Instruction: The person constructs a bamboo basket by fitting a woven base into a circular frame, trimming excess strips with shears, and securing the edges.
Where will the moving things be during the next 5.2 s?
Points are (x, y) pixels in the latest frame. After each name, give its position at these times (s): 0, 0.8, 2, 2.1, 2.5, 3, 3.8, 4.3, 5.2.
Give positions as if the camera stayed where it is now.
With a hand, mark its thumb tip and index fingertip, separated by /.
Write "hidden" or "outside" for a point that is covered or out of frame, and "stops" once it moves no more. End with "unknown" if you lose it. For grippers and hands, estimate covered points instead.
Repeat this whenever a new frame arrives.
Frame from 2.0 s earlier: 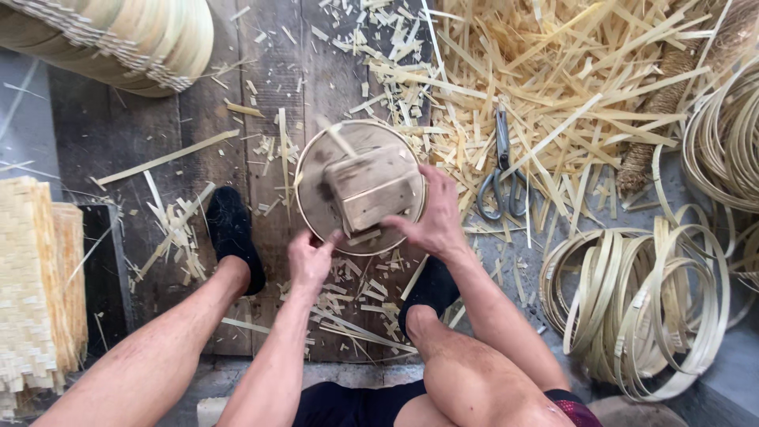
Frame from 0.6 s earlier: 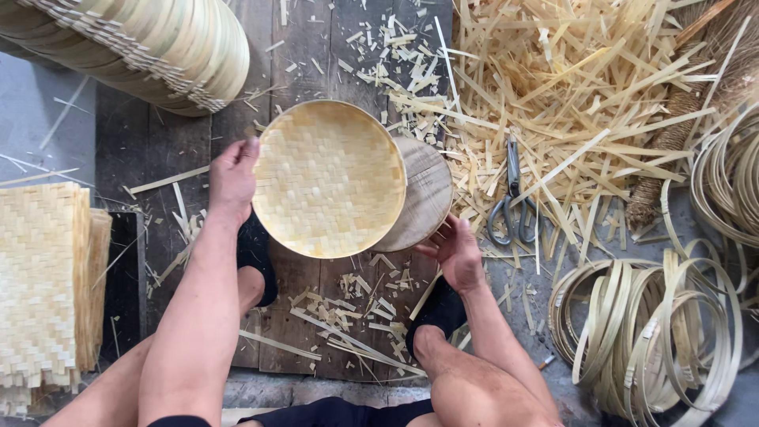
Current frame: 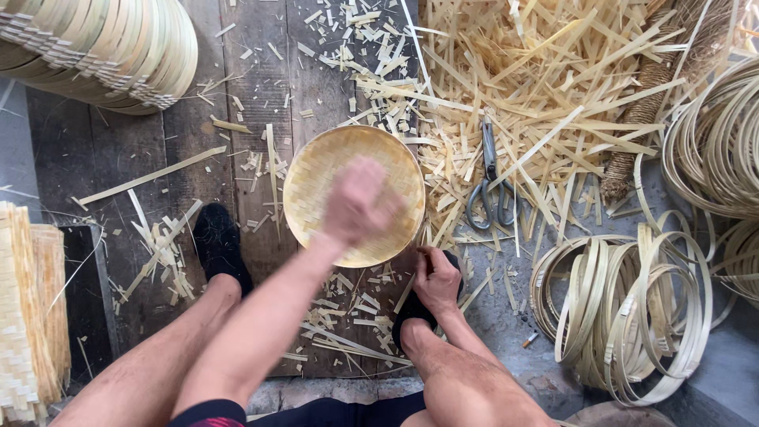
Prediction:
round wooden mold with block handle: (384, 182) (368, 191) (368, 191) (368, 191) (368, 191) hidden hidden hidden hidden
round woven bamboo tray: (353, 196) hidden outside outside outside hidden hidden hidden hidden
square woven bamboo mat: (12, 306) (12, 306) (12, 306) outside outside (348, 207) (370, 195) (373, 192) (382, 182)
right hand: (421, 253)/(422, 246) (429, 239)/(430, 234) (430, 236)/(432, 228) (430, 236)/(432, 229) (427, 233)/(428, 225) (457, 205)/(434, 205) (444, 204)/(443, 203) (450, 190)/(451, 192) (700, 323)/(702, 325)

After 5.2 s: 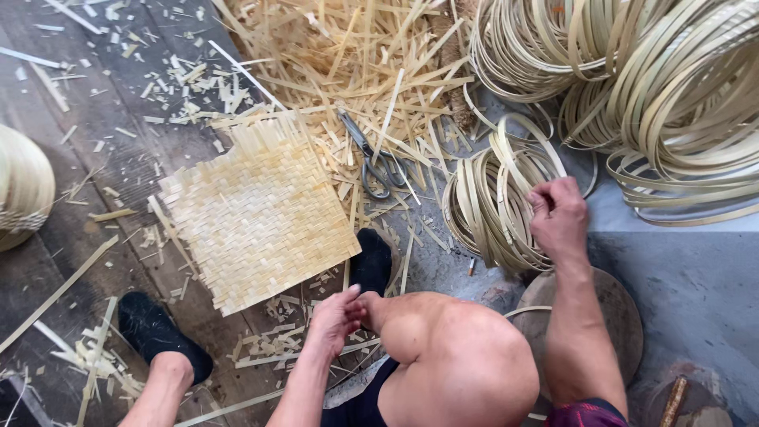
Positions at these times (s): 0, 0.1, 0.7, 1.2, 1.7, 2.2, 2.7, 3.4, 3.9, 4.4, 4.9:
bamboo hoop: (529, 168) (505, 135) (276, 189) (231, 175) (250, 210) (282, 257) (256, 221) (258, 225) (257, 216) (196, 196) (261, 216)
left hand: (350, 283)/(351, 291) (353, 264)/(358, 268) (163, 227)/(185, 229) (201, 230)/(223, 233) (133, 211)/(164, 221) (206, 213)/(213, 238) (150, 232)/(184, 243) (195, 248)/(183, 233) (193, 243)/(185, 235) (81, 237)/(51, 228) (198, 252)/(184, 240)
right hand: (529, 193)/(532, 194) (538, 174)/(534, 180) (359, 105)/(351, 140) (301, 97)/(287, 115) (309, 128)/(318, 160) (297, 170)/(326, 193) (311, 151)/(328, 180) (314, 195)/(318, 188) (314, 185)/(320, 177) (284, 152)/(266, 148) (320, 184)/(320, 179)

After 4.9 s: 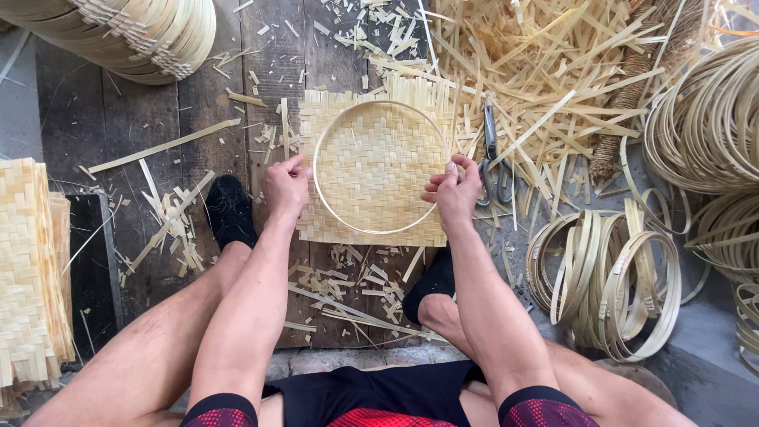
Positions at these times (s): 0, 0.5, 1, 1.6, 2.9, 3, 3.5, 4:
square woven bamboo mat: (376, 166) (376, 166) (376, 166) (376, 166) (423, 162) (423, 162) (410, 181) (403, 183)
bamboo hoop: (379, 167) (374, 172) (376, 174) (391, 170) (413, 176) (413, 176) (403, 187) (396, 187)
left hand: (309, 171)/(302, 155) (314, 173)/(309, 169) (316, 175)/(311, 169) (334, 162)/(328, 157) (413, 110)/(416, 100) (411, 113)/(417, 103) (411, 118)/(411, 116) (410, 108)/(398, 126)
right hand: (449, 165)/(450, 160) (437, 171)/(442, 167) (438, 174)/(445, 170) (452, 167)/(457, 166) (371, 217)/(378, 187) (368, 213)/(376, 188) (428, 125)/(430, 116) (451, 122)/(449, 140)

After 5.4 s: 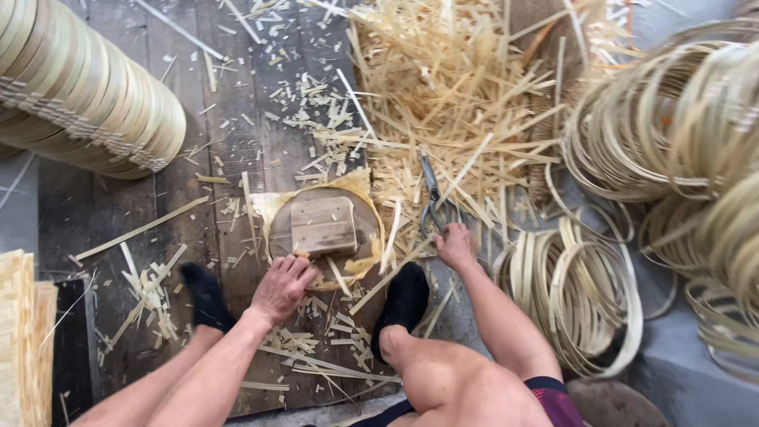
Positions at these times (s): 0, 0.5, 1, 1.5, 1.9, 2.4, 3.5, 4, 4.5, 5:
round wooden mold with block handle: (324, 232) (310, 232) (328, 232) (330, 239) (334, 239) (337, 243) (331, 248) stops
square woven bamboo mat: (324, 231) (311, 235) (330, 234) (331, 243) (333, 243) (335, 248) (327, 248) stops
bamboo hoop: (325, 235) (311, 236) (328, 235) (331, 242) (333, 241) (336, 245) (330, 249) stops
metal shears: (434, 199) (430, 195) (429, 228) (399, 227) (403, 225) (407, 225) (384, 215) (383, 215) (391, 213) (399, 226)
left hand: (306, 282)/(313, 269) (346, 236)/(281, 209) (346, 269)/(340, 203) (363, 252)/(317, 207) (362, 265)/(334, 206) (350, 280)/(352, 217) (356, 278)/(343, 221) (339, 293)/(356, 237) (363, 259)/(329, 216) (354, 280)/(346, 225)
right hand: (438, 236)/(448, 229) (421, 224)/(421, 220) (421, 244)/(436, 243) (407, 234)/(424, 229) (414, 228)/(426, 223) (423, 230)/(428, 216) (401, 226)/(413, 208) (401, 223)/(404, 210) (408, 226)/(410, 212) (411, 227)/(413, 216)

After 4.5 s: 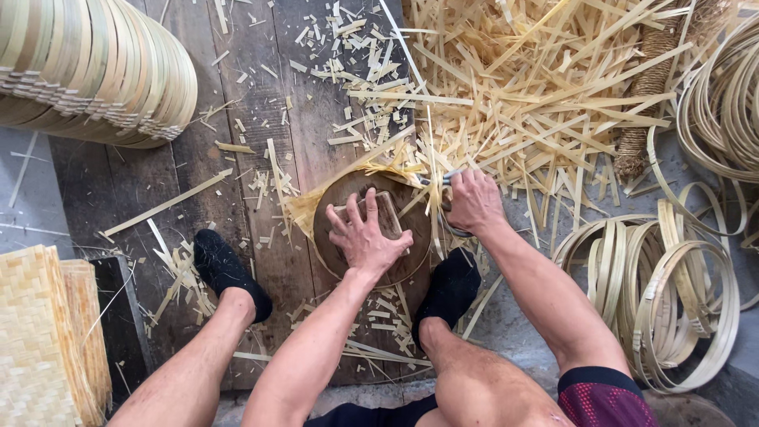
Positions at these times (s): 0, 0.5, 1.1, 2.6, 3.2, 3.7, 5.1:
metal shears: (441, 184) (449, 199) (448, 201) (434, 205) (437, 200) (435, 199) (496, 227)
left hand: (408, 241)/(371, 191) (397, 262)/(391, 202) (404, 230)/(344, 187) (391, 270)/(396, 210) (394, 265)/(387, 206) (387, 266)/(382, 208) (380, 277)/(393, 217)
right hand: (461, 201)/(464, 184) (464, 201)/(467, 188) (458, 203)/(466, 189) (450, 218)/(460, 194) (456, 199)/(464, 196) (449, 207)/(460, 196) (490, 238)/(507, 236)

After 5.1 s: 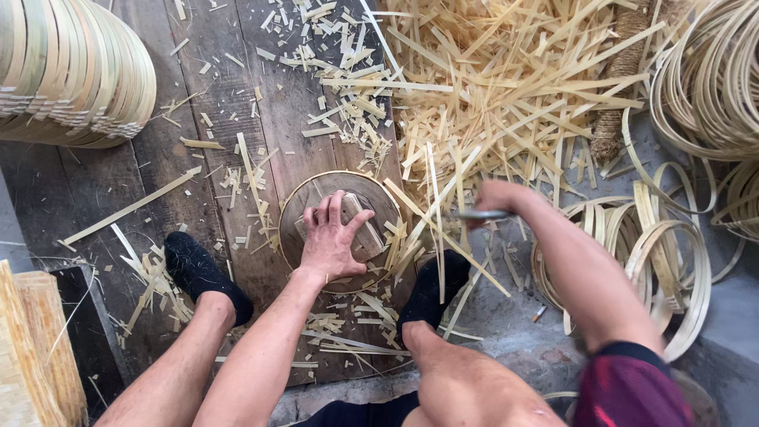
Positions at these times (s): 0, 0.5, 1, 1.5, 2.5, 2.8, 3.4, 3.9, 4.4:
round wooden mold with block handle: (340, 230) (343, 233) (343, 231) (347, 237) (348, 241) (348, 218) (336, 210) (374, 200) (407, 207)
square woven bamboo mat: (340, 230) (343, 233) (343, 231) (347, 237) (348, 241) (348, 218) (335, 210) (360, 190) (395, 186)
bamboo hoop: (340, 231) (343, 235) (343, 232) (347, 237) (348, 241) (348, 218) (335, 210) (359, 190) (395, 186)
metal shears: (477, 216) (509, 83) (479, 149) stops
left hand: (362, 274)/(372, 213) (373, 262)/(364, 201) (338, 176)/(327, 163) (364, 175)/(359, 173) (296, 225)/(288, 221) (298, 249)/(309, 250) (301, 242)/(291, 224) (333, 240)/(322, 193) (359, 238)/(358, 194)
right hand: (471, 229)/(488, 226) (511, 113)/(524, 110) (408, 212)/(416, 203) (405, 204)/(409, 199) (401, 233)/(406, 232) (401, 240)/(398, 242) (379, 231)/(418, 188) (372, 225)/(407, 177) (424, 212)/(407, 198)

